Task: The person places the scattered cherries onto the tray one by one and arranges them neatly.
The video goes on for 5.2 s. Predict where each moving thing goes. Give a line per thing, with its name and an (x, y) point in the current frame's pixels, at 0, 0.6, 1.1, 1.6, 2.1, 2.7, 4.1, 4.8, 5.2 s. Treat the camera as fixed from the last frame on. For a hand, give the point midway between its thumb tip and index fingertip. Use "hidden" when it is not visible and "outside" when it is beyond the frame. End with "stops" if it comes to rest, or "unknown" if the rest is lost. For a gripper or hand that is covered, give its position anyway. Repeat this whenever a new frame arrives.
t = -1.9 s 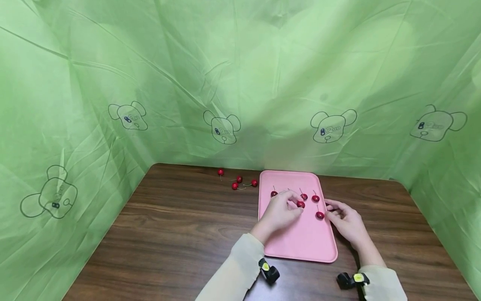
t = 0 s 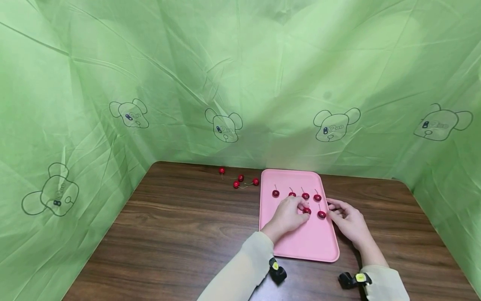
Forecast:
left hand: (309, 214) (309, 214) (309, 212) (306, 204) (282, 189) (245, 180) (237, 186) (238, 190) (238, 190)

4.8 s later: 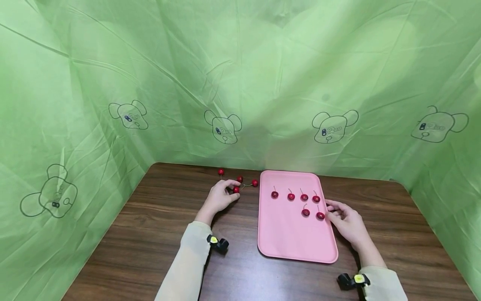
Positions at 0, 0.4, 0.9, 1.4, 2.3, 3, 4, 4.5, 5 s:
red cherry with stem: (236, 190) (236, 190) (236, 191) (236, 189) (248, 193) (252, 186) (251, 197) (248, 201) (246, 200)
left hand: (237, 191) (237, 192) (235, 193) (235, 192) (240, 193) (249, 190) (252, 198) (247, 201) (245, 203)

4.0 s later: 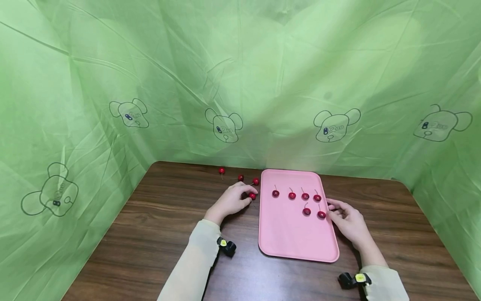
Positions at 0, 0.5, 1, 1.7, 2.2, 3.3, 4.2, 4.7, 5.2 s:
red cherry with stem: (252, 196) (249, 200) (247, 199) (263, 197) (278, 198) (294, 210) stops
left hand: (253, 197) (248, 201) (246, 202) (263, 200) (280, 200) (295, 214) (296, 214) (286, 204) (246, 181)

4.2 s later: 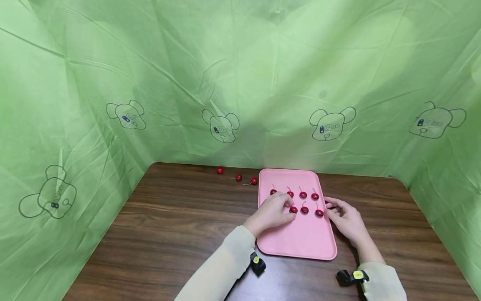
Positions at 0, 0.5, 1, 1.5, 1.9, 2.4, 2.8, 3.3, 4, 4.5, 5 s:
red cherry with stem: (219, 170) (219, 170) (219, 170) (219, 170) (220, 171) (219, 177) (218, 183) (222, 187) (224, 191) (225, 192) (236, 189)
left hand: (293, 212) (284, 203) (244, 181) (220, 172) (223, 172) (222, 179) (220, 185) (222, 189) (223, 194) (226, 195) (236, 192)

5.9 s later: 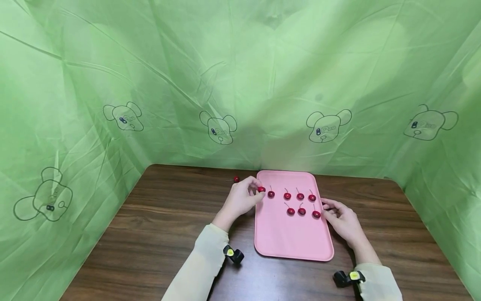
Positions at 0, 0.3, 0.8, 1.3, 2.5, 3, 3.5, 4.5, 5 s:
red cherry with stem: (261, 190) (268, 194) (271, 201) (272, 205) (273, 207) stops
left hand: (261, 192) (268, 197) (271, 203) (272, 207) (273, 210) (272, 210) (272, 210) (272, 205) (263, 195)

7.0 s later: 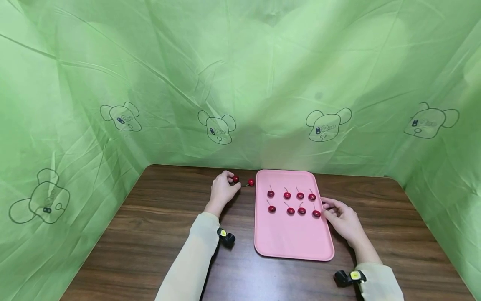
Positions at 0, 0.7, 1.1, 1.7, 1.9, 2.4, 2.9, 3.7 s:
red cherry with stem: (235, 179) (235, 179) (236, 178) (236, 178) (235, 178) (235, 178) (240, 176) (275, 196)
left hand: (235, 180) (235, 180) (235, 179) (235, 180) (235, 180) (234, 180) (240, 178) (275, 199)

